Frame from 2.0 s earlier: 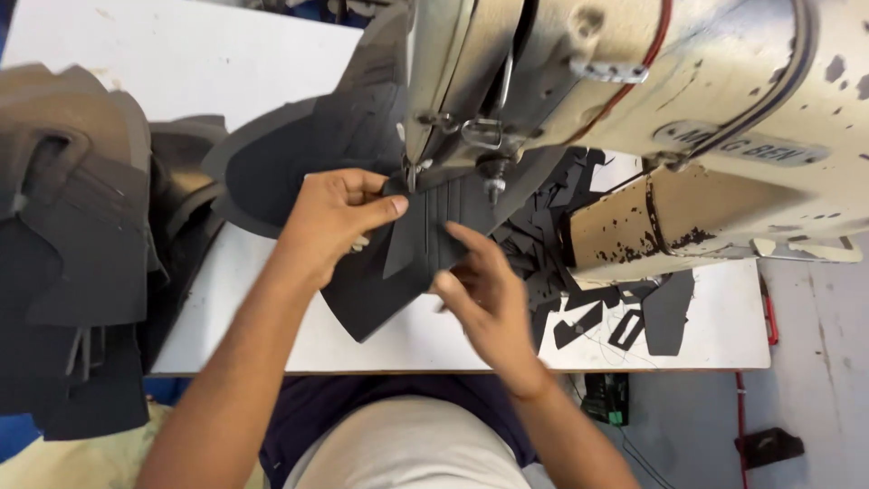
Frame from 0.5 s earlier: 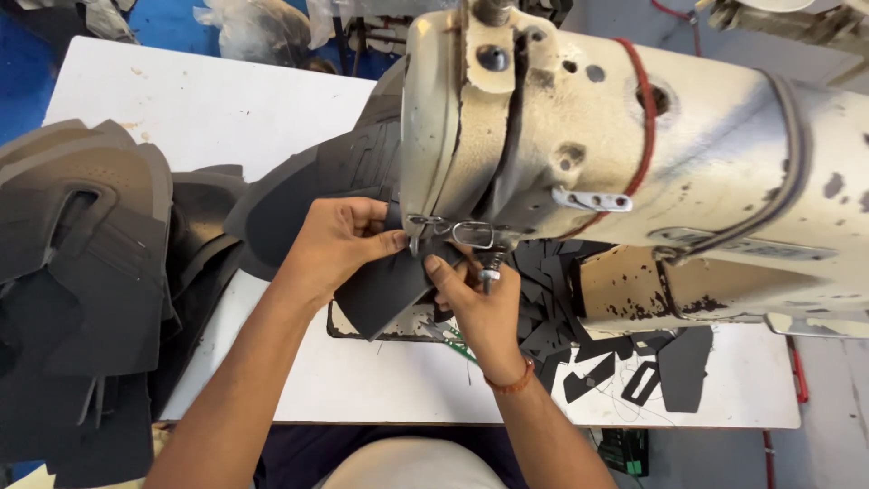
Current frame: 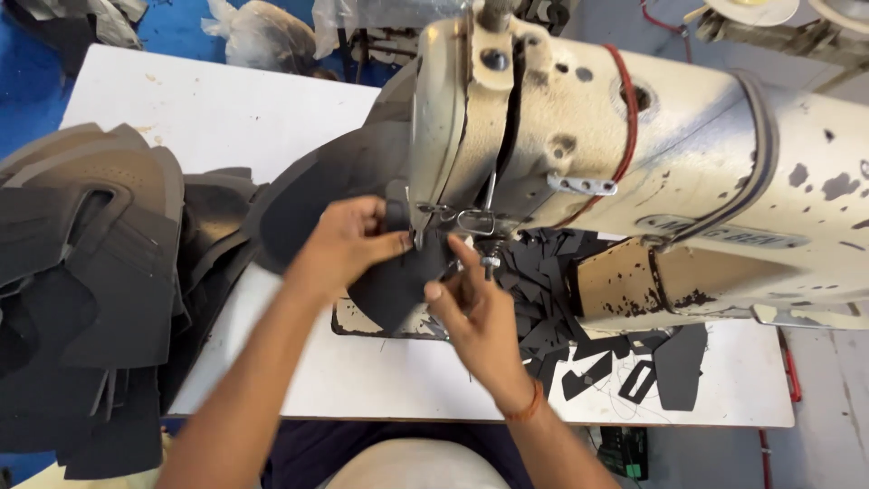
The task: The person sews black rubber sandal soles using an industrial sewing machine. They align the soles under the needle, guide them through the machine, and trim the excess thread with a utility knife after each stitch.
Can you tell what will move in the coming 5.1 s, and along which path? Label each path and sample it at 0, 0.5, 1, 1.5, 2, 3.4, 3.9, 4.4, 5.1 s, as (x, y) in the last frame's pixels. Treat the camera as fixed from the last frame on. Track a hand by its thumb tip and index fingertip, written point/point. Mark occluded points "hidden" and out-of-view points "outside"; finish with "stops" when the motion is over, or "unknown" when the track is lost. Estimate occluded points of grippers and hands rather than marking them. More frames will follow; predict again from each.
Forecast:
black rubber shoe upper: (346, 217) (339, 228) (331, 220) (338, 208) (298, 249) (329, 267) (402, 330) (392, 305) (387, 313)
green thread snips: (455, 331) (455, 331) (455, 331) (455, 331) (464, 341) (429, 342) (451, 329) stops
left hand: (414, 245)/(412, 232) (406, 233)/(399, 230) (411, 204)/(403, 206) (352, 210)/(339, 199) (283, 286)/(256, 265) (113, 79)/(155, 117) (415, 254)/(402, 253) (417, 236)/(412, 242) (412, 252)/(399, 231)
right hand: (429, 288)/(451, 239) (428, 297)/(443, 256) (436, 263)/(448, 222) (455, 299)/(470, 258) (469, 354)/(465, 342) (428, 351)/(434, 332) (448, 282)/(444, 247) (447, 278)/(444, 247) (445, 297)/(444, 268)

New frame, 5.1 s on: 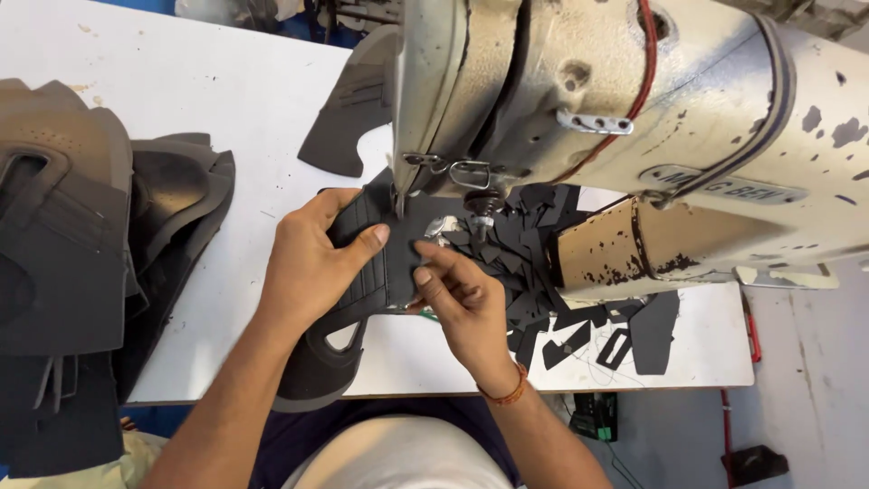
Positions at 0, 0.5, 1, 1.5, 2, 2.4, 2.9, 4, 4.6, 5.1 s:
black rubber shoe upper: (360, 292) (358, 270) (341, 244) (304, 224) (317, 122) (307, 120) (300, 110) (321, 147) stops
black rubber shoe upper: (48, 217) (48, 217) (48, 217) (48, 217) (48, 217) (48, 217) (48, 217) (48, 217) outside (352, 332)
left hand: (383, 227)/(369, 206) (383, 201)/(372, 182) (387, 170)/(380, 134) (386, 239)/(388, 242) (386, 194)/(390, 210) (380, 184)/(392, 183) (380, 180)/(392, 173) (317, 220)/(314, 205) (99, 242)/outside (297, 384)/(290, 367)
right hand: (420, 273)/(419, 244) (421, 255)/(417, 244) (415, 236)/(415, 226) (410, 236)/(412, 225) (433, 253)/(426, 213) (458, 249)/(416, 210) (693, 270)/(729, 270) (438, 329)/(438, 314) (454, 342)/(457, 328) (395, 424)/(399, 348)

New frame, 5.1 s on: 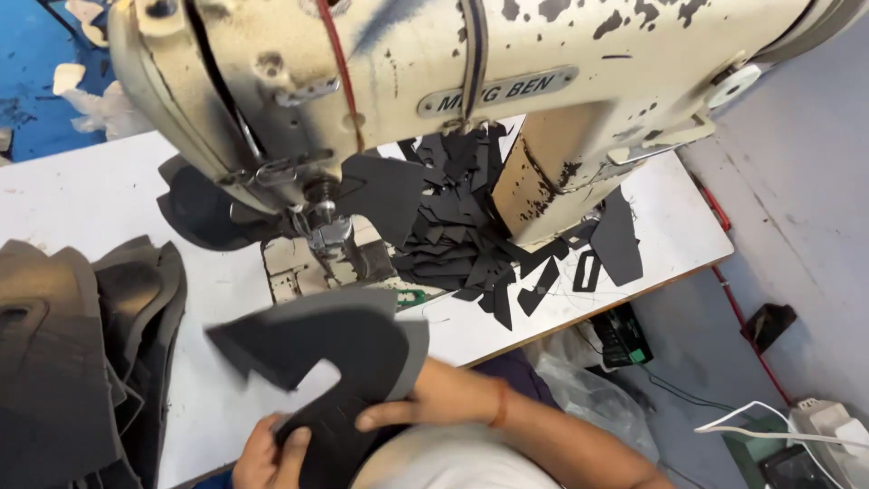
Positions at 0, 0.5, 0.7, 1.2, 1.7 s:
black rubber shoe upper: (339, 367) (396, 370) (380, 379) (391, 343) (385, 345)
left hand: (302, 433)/(294, 421) (357, 439)/(351, 423) (350, 435)/(350, 414) (357, 377)/(350, 360) (358, 382)/(352, 363)
right hand: (357, 431)/(343, 363) (447, 234)/(458, 226) (460, 244)/(457, 236) (450, 249)/(426, 247) (465, 238)/(427, 228)

